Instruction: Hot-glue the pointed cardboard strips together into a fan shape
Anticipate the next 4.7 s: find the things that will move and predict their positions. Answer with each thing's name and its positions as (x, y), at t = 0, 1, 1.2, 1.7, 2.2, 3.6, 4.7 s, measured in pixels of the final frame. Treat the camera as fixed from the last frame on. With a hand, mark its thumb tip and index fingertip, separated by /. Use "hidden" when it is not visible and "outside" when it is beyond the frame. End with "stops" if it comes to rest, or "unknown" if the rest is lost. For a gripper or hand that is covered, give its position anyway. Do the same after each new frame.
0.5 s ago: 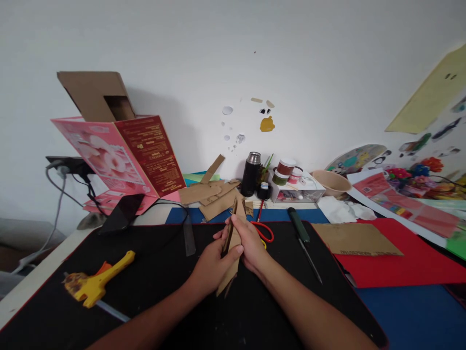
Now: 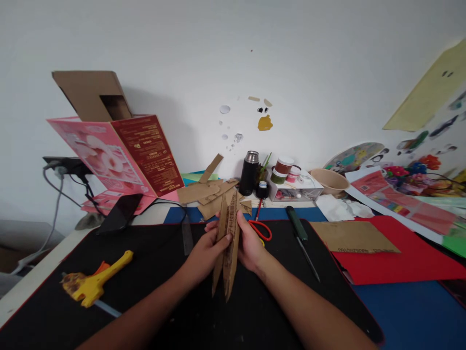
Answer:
pointed cardboard strip assembly: (227, 245) (217, 239) (218, 239) (217, 239) (219, 243) (219, 247) (221, 242)
left hand: (237, 235)/(238, 233) (212, 216)/(223, 221) (216, 218)/(226, 224) (231, 234)/(226, 221) (234, 237)/(231, 236) (235, 238)/(231, 240) (233, 255)/(235, 241)
right hand: (238, 210)/(217, 218) (221, 223)/(221, 218) (219, 226)/(220, 220) (220, 224)/(219, 221) (227, 217)/(224, 226) (225, 218)/(226, 229) (233, 209)/(236, 229)

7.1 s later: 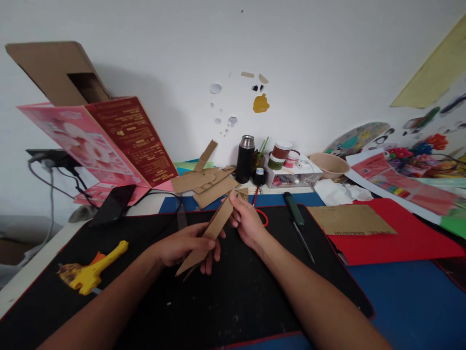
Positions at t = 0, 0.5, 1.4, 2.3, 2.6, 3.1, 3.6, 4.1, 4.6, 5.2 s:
pointed cardboard strip assembly: (210, 234) (210, 233) (223, 205) (201, 198) stops
left hand: (216, 245)/(222, 237) (219, 244)/(222, 235) (205, 214)/(204, 219) (174, 187)/(178, 192) (176, 188)/(178, 193) (174, 188)/(175, 197) (170, 187)/(175, 194) (172, 189)/(173, 196) (178, 191)/(179, 194) (174, 191)/(178, 193)
right hand: (231, 195)/(225, 205) (230, 195)/(227, 206) (248, 184)/(253, 199) (232, 194)/(238, 205) (231, 196)/(230, 200) (228, 198)/(228, 201) (233, 194)/(234, 202) (232, 194)/(233, 204) (229, 196)/(229, 200) (229, 196)/(229, 200)

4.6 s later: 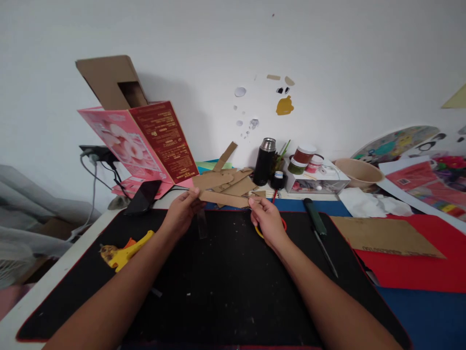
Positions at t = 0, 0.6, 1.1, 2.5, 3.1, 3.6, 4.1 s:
pointed cardboard strip assembly: (224, 199) (223, 199) (222, 200) (224, 232) (225, 233) (224, 237) (220, 244)
left hand: (200, 189)/(201, 191) (197, 188)/(199, 190) (191, 189)/(196, 193) (232, 206)/(227, 201) (221, 208)/(218, 198) (221, 206)/(220, 195) (223, 210)/(225, 201)
right hand: (249, 197)/(248, 201) (249, 197)/(248, 201) (252, 196)/(252, 206) (234, 213)/(229, 210) (226, 222)/(226, 214) (227, 221)/(224, 207) (229, 217)/(230, 206)

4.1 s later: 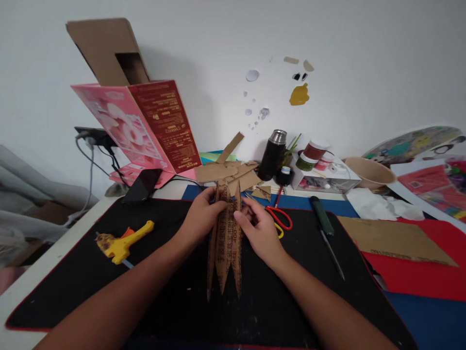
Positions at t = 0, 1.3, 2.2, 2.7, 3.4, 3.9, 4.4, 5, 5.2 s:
pointed cardboard strip assembly: (224, 240) (224, 238) (213, 252) (220, 255) (220, 262) (219, 259) (215, 252) (216, 253) (214, 249)
left hand: (228, 204)/(230, 194) (227, 202)/(232, 199) (238, 209)/(238, 203) (231, 212)/(232, 207) (231, 212)/(234, 207) (230, 211)/(232, 207) (239, 206)/(238, 201) (241, 209)/(237, 206) (237, 201)/(236, 200)
right hand: (236, 212)/(236, 200) (235, 216)/(230, 209) (242, 203)/(242, 218) (239, 208)/(237, 219) (238, 209)/(232, 215) (239, 208)/(236, 218) (239, 208)/(238, 219) (240, 206)/(240, 218) (240, 205)/(243, 219)

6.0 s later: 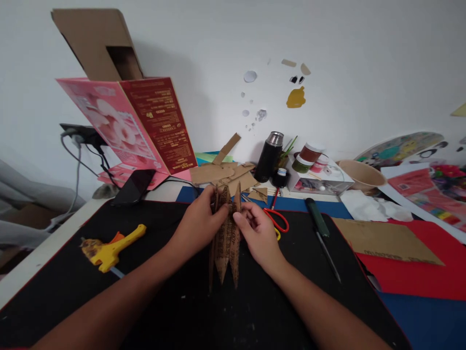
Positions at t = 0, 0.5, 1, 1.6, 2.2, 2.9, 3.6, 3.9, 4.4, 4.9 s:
pointed cardboard strip assembly: (225, 238) (231, 242) (236, 231) (236, 234) (230, 237) (226, 239) (224, 243) (223, 244) (220, 245) (224, 250)
left hand: (227, 204)/(222, 202) (232, 203)/(231, 201) (238, 193)/(235, 196) (239, 197)/(239, 196) (239, 194)/(238, 197) (238, 193)/(236, 199) (236, 197)/(237, 199) (240, 199)/(239, 202) (239, 196)/(239, 201) (240, 199)/(242, 203)
right hand: (236, 211)/(236, 210) (243, 206)/(245, 214) (253, 199)/(252, 206) (252, 198)/(249, 199) (248, 201)/(246, 202) (246, 205)/(246, 203) (243, 204)/(243, 206) (248, 201)/(249, 213) (246, 202)/(247, 211) (252, 198)/(249, 206)

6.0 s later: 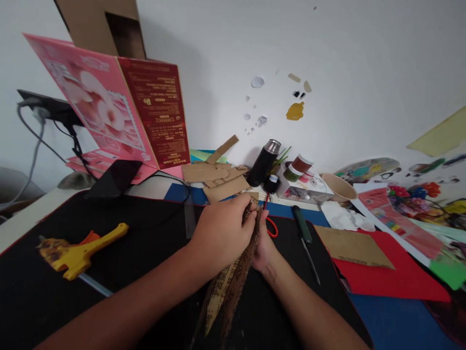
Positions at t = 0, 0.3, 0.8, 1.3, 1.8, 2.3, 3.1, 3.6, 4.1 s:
pointed cardboard strip assembly: (231, 277) (228, 273) (227, 257) (220, 255) (221, 253) (217, 252) (225, 258) stops
left hand: (251, 212)/(251, 215) (247, 210)/(248, 211) (237, 199)/(237, 201) (233, 199)/(232, 201) (236, 203)/(235, 204) (236, 204)/(236, 206) stops
right hand: (262, 206)/(226, 213) (255, 204)/(225, 211) (252, 202)/(228, 207) (244, 206)/(242, 215) (240, 210)/(244, 217) (240, 209)/(244, 218) (244, 208)/(245, 204) (244, 208)/(245, 207) (243, 207)/(243, 208)

